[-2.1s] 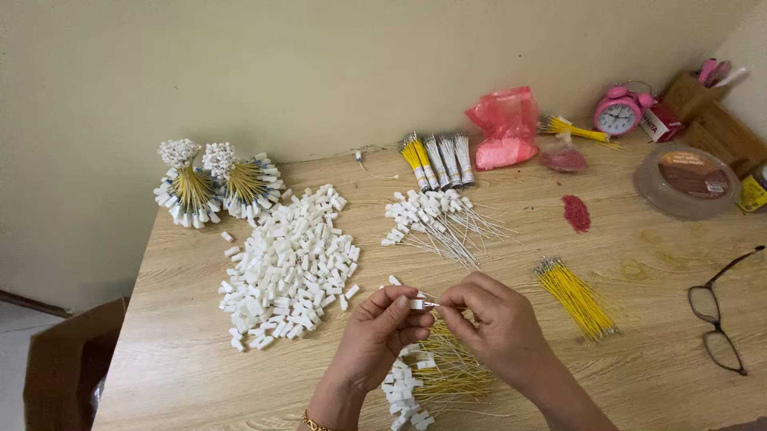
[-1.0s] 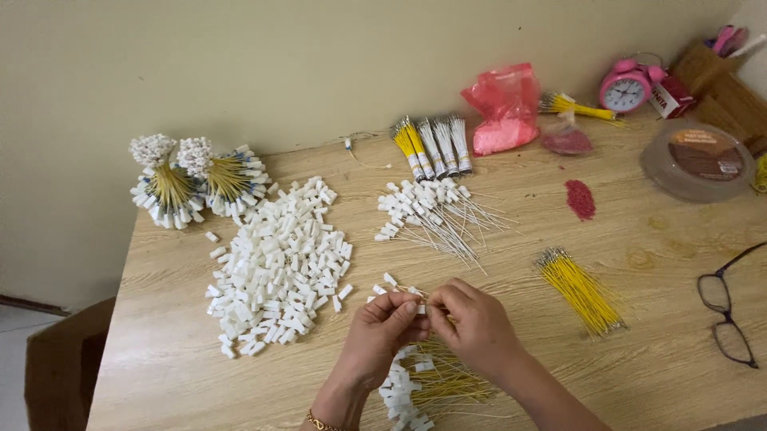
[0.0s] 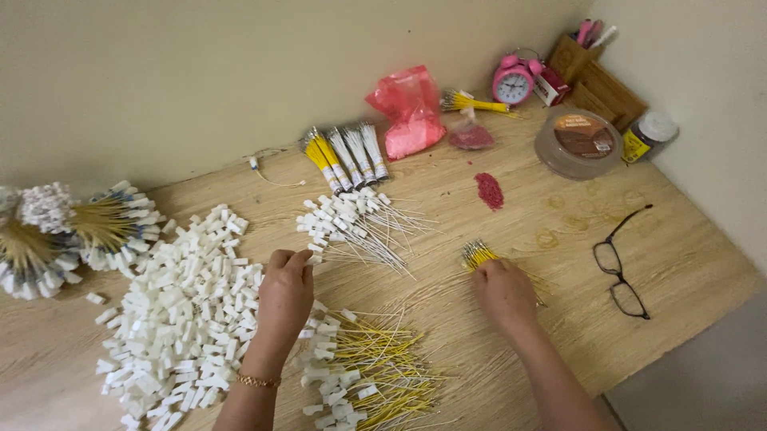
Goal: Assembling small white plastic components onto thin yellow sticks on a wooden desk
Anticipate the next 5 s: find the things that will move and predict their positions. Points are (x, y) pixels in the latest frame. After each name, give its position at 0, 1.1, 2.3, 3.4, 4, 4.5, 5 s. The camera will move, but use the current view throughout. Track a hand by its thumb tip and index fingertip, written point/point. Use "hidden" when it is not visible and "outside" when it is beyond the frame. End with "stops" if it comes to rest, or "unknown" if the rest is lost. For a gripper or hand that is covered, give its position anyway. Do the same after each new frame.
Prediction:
small bunch of thin yellow sticks: hidden (377, 326) (375, 329) (367, 327) (410, 267) (409, 275) (409, 276)
left hand: (306, 268)/(309, 256) (339, 335)/(340, 333) (330, 348)/(317, 333) (346, 339)/(342, 326) (318, 305)/(323, 291) (323, 234)/(331, 221) (325, 241)/(333, 236)
right hand: (478, 271)/(481, 276) (357, 341)/(350, 333) (359, 341)/(360, 346) (358, 338)/(362, 340) (404, 274)/(395, 274) (398, 285)/(393, 274) (393, 285)/(390, 285)

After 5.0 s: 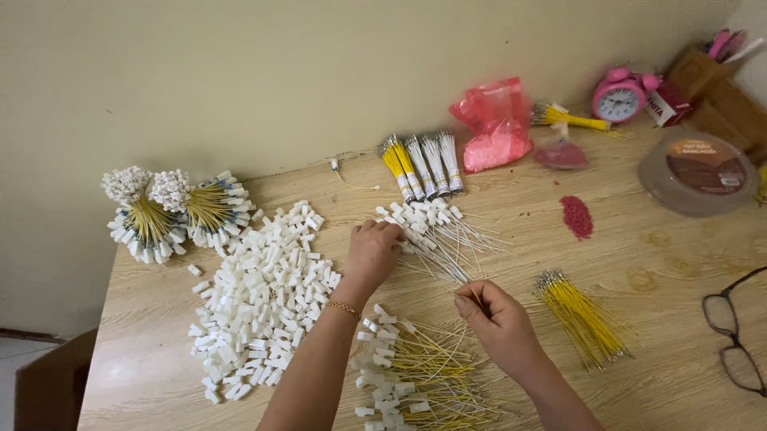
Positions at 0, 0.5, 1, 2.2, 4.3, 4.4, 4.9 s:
white plastic connector with white wire: hidden (378, 287) (391, 364) (398, 365) hidden hidden hidden
white plastic connector with white wire: hidden hidden hidden hidden (369, 272) (363, 284) (383, 345)
small bunch of thin yellow sticks: (477, 297) (468, 319) (428, 379) (427, 380) hidden hidden (431, 345)
left hand: (393, 246)/(401, 243) (383, 291)/(387, 286) (380, 360)/(382, 354) (387, 356)/(391, 361) (371, 279)/(376, 271) (367, 291)/(374, 280) (382, 355)/(384, 334)
right hand: (458, 304)/(456, 303) (447, 320)/(442, 317) (419, 379)/(415, 381) (418, 383)/(421, 386) outside (487, 427)/outside (421, 354)/(411, 340)

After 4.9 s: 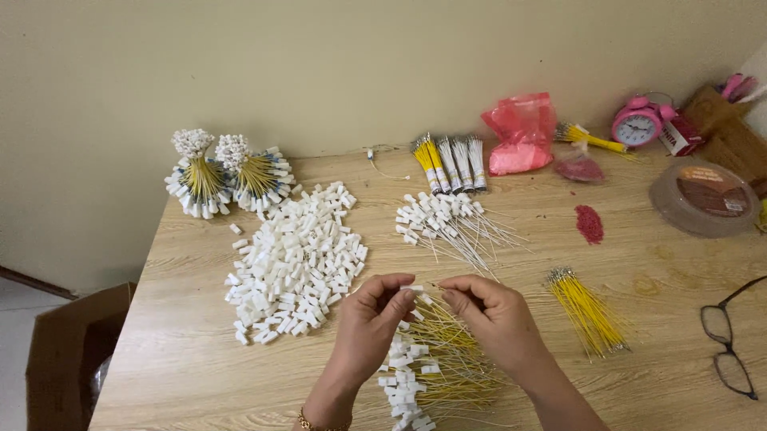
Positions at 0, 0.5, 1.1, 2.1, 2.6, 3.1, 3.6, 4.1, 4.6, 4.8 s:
white plastic connector with white wire: (413, 289) (431, 302) (424, 299) (428, 303) (424, 306) hidden hidden hidden hidden hidden
small bunch of thin yellow sticks: (455, 292) (456, 304) (454, 306) (448, 305) (440, 307) hidden hidden hidden hidden hidden
small bunch of thin yellow sticks: hidden hidden hidden hidden hidden hidden (584, 272) (482, 304) (487, 291) (493, 286)
left hand: (412, 295)/(414, 280) (426, 302)/(431, 297) (415, 299)/(420, 293) (419, 297)/(422, 294) (417, 304)/(421, 301) (408, 317)/(409, 310) (408, 312)/(410, 303) (459, 302)/(459, 268) (412, 220)/(418, 210) (418, 212)/(422, 201)
right hand: (447, 298)/(438, 287) (445, 305)/(441, 305) (447, 306)/(443, 304) (444, 306)/(445, 309) (441, 302)/(443, 305) (559, 295)/(567, 303) (586, 279)/(583, 291) (476, 304)/(474, 307) (474, 292)/(471, 297) (480, 287)/(476, 290)

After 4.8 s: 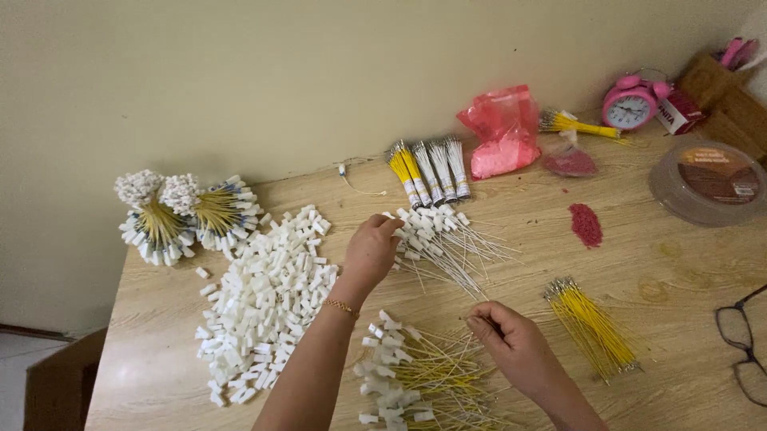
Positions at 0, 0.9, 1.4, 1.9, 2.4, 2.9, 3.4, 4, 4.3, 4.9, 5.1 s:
white plastic connector with white wire: hidden hidden (390, 272) (432, 374) (438, 413) outside outside hidden hidden hidden hidden
small bunch of thin yellow sticks: (483, 321) (485, 316) (484, 348) (484, 400) outside outside outside (488, 357) (483, 359) (478, 361) (477, 365)
left hand: (396, 237)/(401, 223) (414, 245)/(417, 239) (391, 282)/(400, 277) (421, 380)/(420, 355) (426, 418)/(425, 394) outside/(426, 418) outside/(429, 430) (382, 355)/(384, 335) (401, 248)/(394, 235) (404, 243)/(408, 242) (415, 246)/(417, 240)
right hand: (469, 325)/(465, 327) (468, 317)/(464, 318) (460, 348)/(458, 346) (471, 404)/(467, 394) outside outside outside (482, 374)/(479, 355) (475, 364)/(471, 360) (465, 364)/(462, 361) (464, 363)/(462, 362)

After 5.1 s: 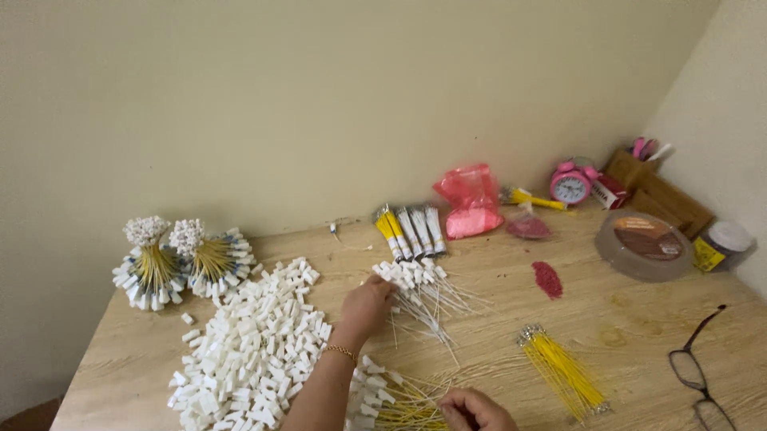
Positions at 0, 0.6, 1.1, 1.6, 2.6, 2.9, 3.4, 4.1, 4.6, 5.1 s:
white plastic connector with white wire: hidden (392, 307) (383, 398) (390, 416) hidden hidden hidden hidden hidden hidden
small bunch of thin yellow sticks: (455, 408) (475, 390) (420, 401) (413, 418) hidden hidden hidden hidden hidden hidden
small bunch of thin yellow sticks: hidden hidden hidden hidden hidden hidden (547, 347) (443, 394) (459, 376) (463, 373)
left hand: (395, 294)/(397, 290) (391, 311)/(392, 306) (371, 400)/(374, 388) (379, 415)/(382, 405) (402, 413)/(402, 405) (377, 408)/(375, 401) (373, 413)/(375, 407) (433, 403)/(444, 370) (384, 282)/(376, 277) (387, 281)/(382, 274)
right hand: (443, 407)/(441, 406) (464, 395)/(463, 400) (418, 405)/(416, 407) (410, 422)/(412, 427) (445, 385)/(449, 391) (528, 365)/(547, 366) (548, 350)/(551, 357) (440, 424)/(434, 423) (446, 379)/(444, 380) (451, 376)/(448, 377)

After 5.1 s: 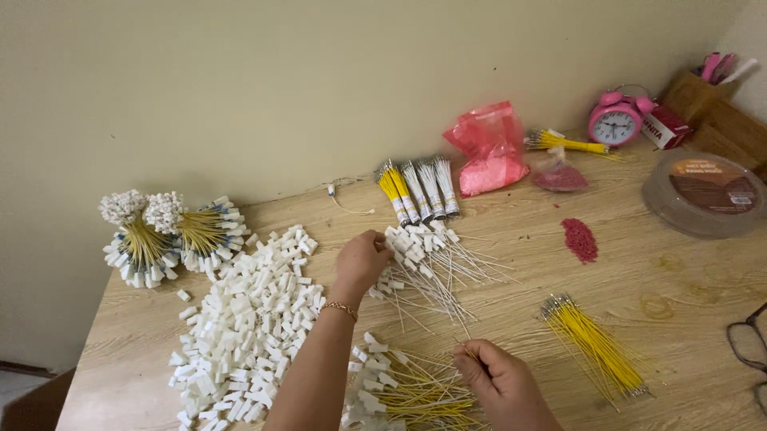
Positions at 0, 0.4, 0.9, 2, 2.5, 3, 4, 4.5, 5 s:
white plastic connector with white wire: hidden (385, 245) (358, 311) (378, 380) (384, 381) hidden hidden hidden hidden
white plastic connector with white wire: hidden hidden hidden hidden hidden hidden (311, 334) (389, 403) (385, 393)
small bunch of thin yellow sticks: (473, 358) (476, 373) (463, 391) (427, 405) (422, 394) (417, 371) (433, 380) (434, 410) (436, 417)
left hand: (389, 252)/(384, 243) (387, 267)/(386, 248) (367, 321)/(363, 294) (389, 389)/(380, 367) (399, 388)/(390, 368) (351, 329)/(344, 309) (331, 336)/(333, 321) (393, 398)/(400, 402) (378, 398)/(393, 371)
right hand: (459, 362)/(456, 361) (460, 377)/(457, 373) (441, 393)/(442, 394) (418, 410)/(419, 405) (413, 403)/(418, 403) (417, 390)/(421, 396) (419, 392)/(415, 383) (413, 417)/(411, 404) (418, 421)/(418, 424)

